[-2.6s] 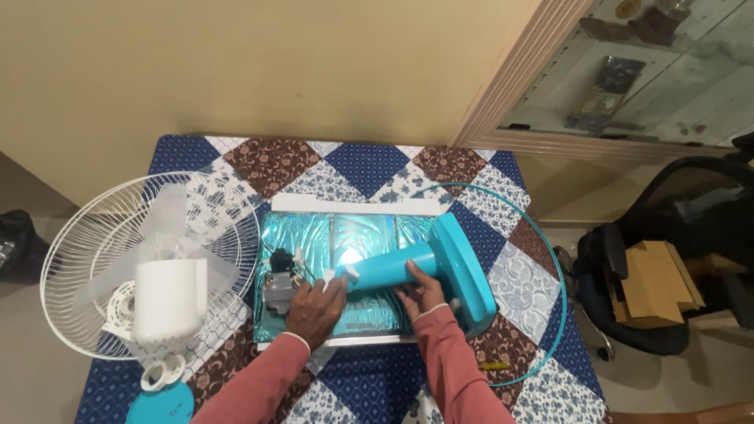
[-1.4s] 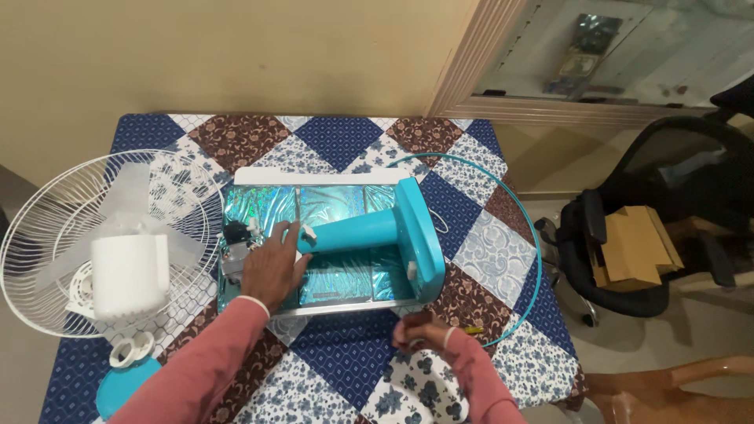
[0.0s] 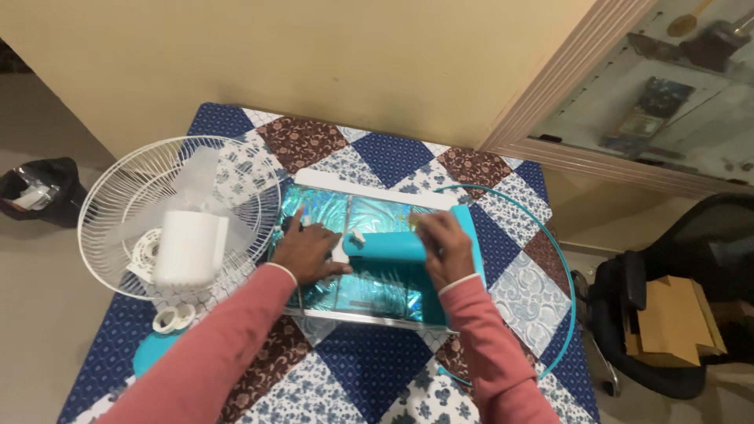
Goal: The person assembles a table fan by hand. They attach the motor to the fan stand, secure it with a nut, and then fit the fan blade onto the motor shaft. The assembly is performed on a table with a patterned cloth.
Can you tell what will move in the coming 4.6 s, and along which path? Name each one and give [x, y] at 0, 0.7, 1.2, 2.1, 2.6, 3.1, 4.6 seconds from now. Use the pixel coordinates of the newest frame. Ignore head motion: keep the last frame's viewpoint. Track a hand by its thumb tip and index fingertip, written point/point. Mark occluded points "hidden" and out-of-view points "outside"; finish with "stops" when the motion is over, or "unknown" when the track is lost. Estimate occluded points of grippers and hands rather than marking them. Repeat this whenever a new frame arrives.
small yellow-handled screwdriver: [415, 221] [371, 252] [353, 248] [332, 235] [370, 248] [349, 247] [356, 258]
left hand: [347, 271]/[337, 234] [343, 286]/[332, 250] [351, 278]/[333, 255] [348, 277]/[336, 259] [350, 278]/[335, 257] [349, 277]/[338, 252] [349, 270]/[339, 251]
right hand: [419, 233]/[412, 218] [382, 261]/[377, 250] [373, 255]/[365, 247] [345, 247]/[347, 241] [376, 259]/[378, 246] [357, 262]/[353, 244] [354, 255]/[369, 258]

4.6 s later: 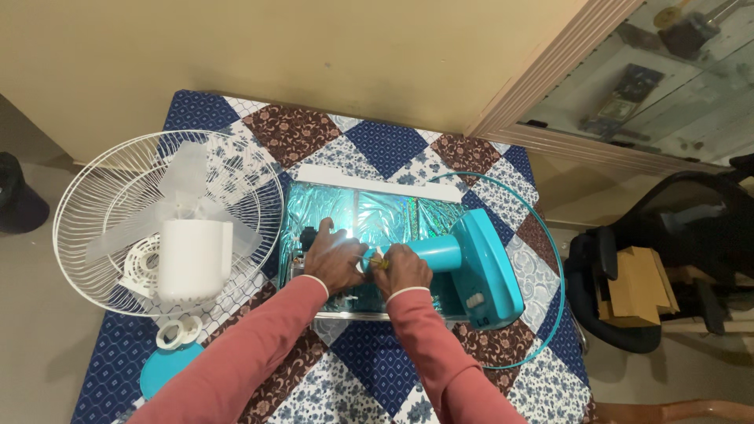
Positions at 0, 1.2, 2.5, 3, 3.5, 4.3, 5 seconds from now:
left hand: [373, 276]/[360, 256] [379, 286]/[357, 262] [379, 282]/[357, 268] [381, 289]/[360, 265] stops
right hand: [374, 259]/[389, 260] [385, 257]/[388, 257] [378, 262]/[364, 250] [376, 264]/[369, 250] [370, 266]/[363, 249] [374, 249]/[390, 241] [377, 254]/[383, 244]

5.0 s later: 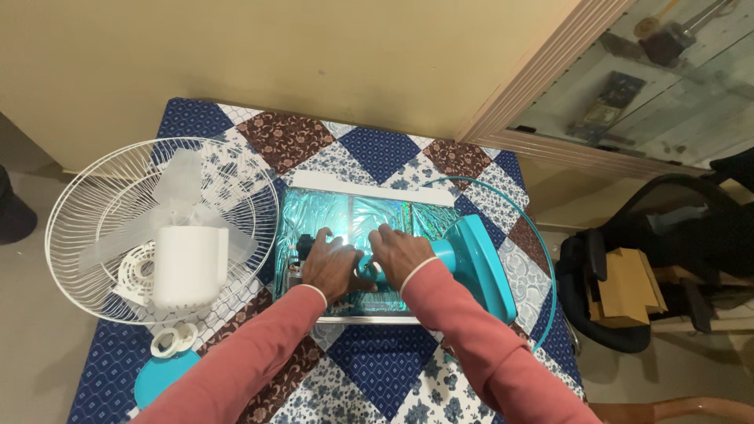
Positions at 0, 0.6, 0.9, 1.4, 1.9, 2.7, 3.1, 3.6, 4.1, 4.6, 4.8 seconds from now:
teal fan stand with attached motor: [441, 256] [439, 255] [437, 257] [442, 252] [443, 254] [416, 256] [418, 257] [414, 250] [414, 253] [422, 253] [421, 254]
small yellow-handled screwdriver: hidden hidden hidden hidden hidden [386, 298] [381, 298] [385, 294] [410, 282] hidden hidden
left hand: [378, 293]/[357, 267] [378, 292]/[353, 271] [378, 292]/[354, 273] [374, 294]/[355, 261] [357, 291]/[353, 264] [362, 310]/[359, 277] [364, 308]/[359, 277] [363, 304]/[362, 274] [352, 298]/[349, 280] [350, 275]/[351, 279] [353, 278]/[350, 279]
right hand: [374, 255]/[381, 245] [375, 254]/[375, 248] [371, 263]/[380, 255] [381, 259]/[381, 248] [386, 266]/[387, 263] [369, 295]/[372, 294] [365, 300]/[366, 298] [366, 298]/[367, 288] [392, 276]/[397, 274] [397, 262]/[397, 259] [398, 264]/[397, 262]

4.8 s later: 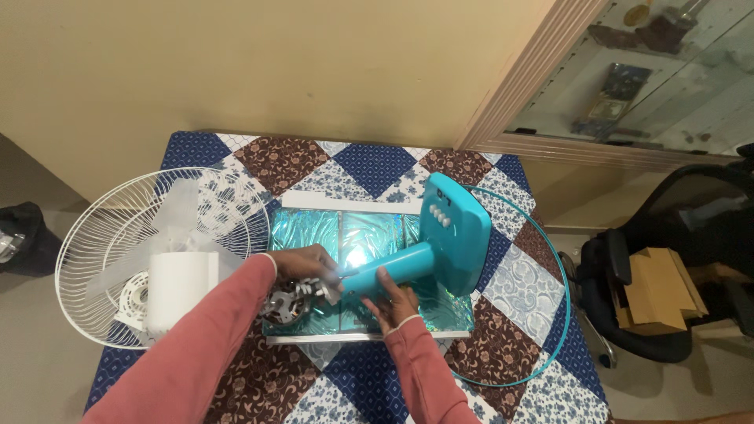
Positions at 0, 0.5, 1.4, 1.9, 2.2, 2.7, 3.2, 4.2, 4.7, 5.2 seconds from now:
teal fan stand with attached motor: [408, 263] [406, 257] [405, 253] [374, 241] [372, 238] [363, 228] [357, 224] [358, 228] [361, 231] [354, 231]
small yellow-handled screwdriver: hidden hidden hidden hidden [382, 273] [380, 259] [395, 292] [362, 303] [357, 287] [354, 294]
left hand: [336, 290]/[336, 292] [346, 302]/[342, 282] [352, 286]/[348, 288] [345, 296]/[349, 305] [347, 292]/[350, 305] [342, 286]/[344, 294] stops
right hand: [384, 274]/[387, 272] [386, 263]/[384, 272] [390, 270]/[383, 265] [371, 254]/[373, 256] [370, 251]/[371, 256] [361, 255]/[363, 264] [376, 286]/[380, 283] [357, 301]/[362, 299] [357, 289]/[369, 289] [349, 297]/[368, 301]

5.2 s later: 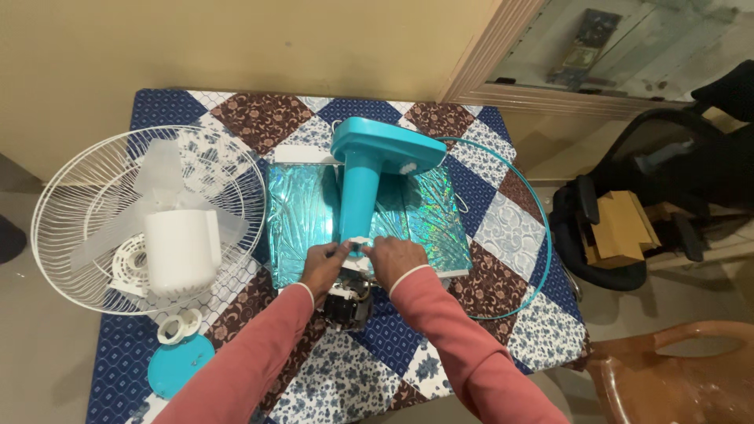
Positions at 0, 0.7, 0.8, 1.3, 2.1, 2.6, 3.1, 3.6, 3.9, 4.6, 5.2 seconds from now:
right hand: [364, 250]/[382, 253] [369, 260]/[387, 248] [373, 256]/[384, 243] [366, 252]/[385, 254] [382, 256]/[386, 241] [373, 263]/[383, 245] [370, 252]/[387, 259] [377, 253]/[376, 247] stops

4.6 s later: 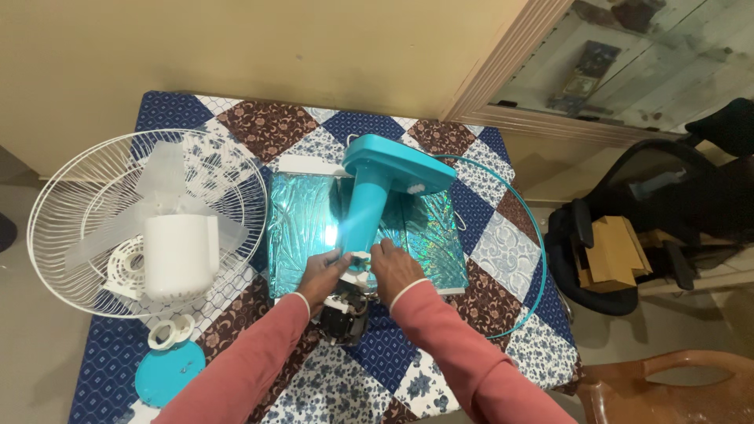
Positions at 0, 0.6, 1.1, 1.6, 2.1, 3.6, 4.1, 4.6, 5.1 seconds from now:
teal fan stand with attached motor: [369, 201] [369, 199] [373, 200] [368, 198] [369, 200] [372, 206] [375, 212] [416, 227] [466, 243]
small yellow-handled screwdriver: [369, 267] [368, 266] [367, 265] [373, 263] [364, 254] [429, 162] [437, 157] [500, 206] [550, 235]
left hand: [350, 254]/[356, 253] [351, 253]/[357, 250] [352, 254]/[354, 250] [349, 251]/[355, 252] [349, 253]/[358, 256] [306, 317]/[292, 312] [353, 314]/[318, 302] [347, 285]/[323, 274] [385, 238]/[369, 249]
right hand: [379, 268]/[378, 258] [375, 272]/[377, 267] [371, 270]/[379, 268] [377, 266]/[386, 267] [366, 263]/[366, 249] [417, 190]/[439, 168] [423, 197]/[446, 167] [472, 231]/[502, 213] [515, 255]/[550, 246]

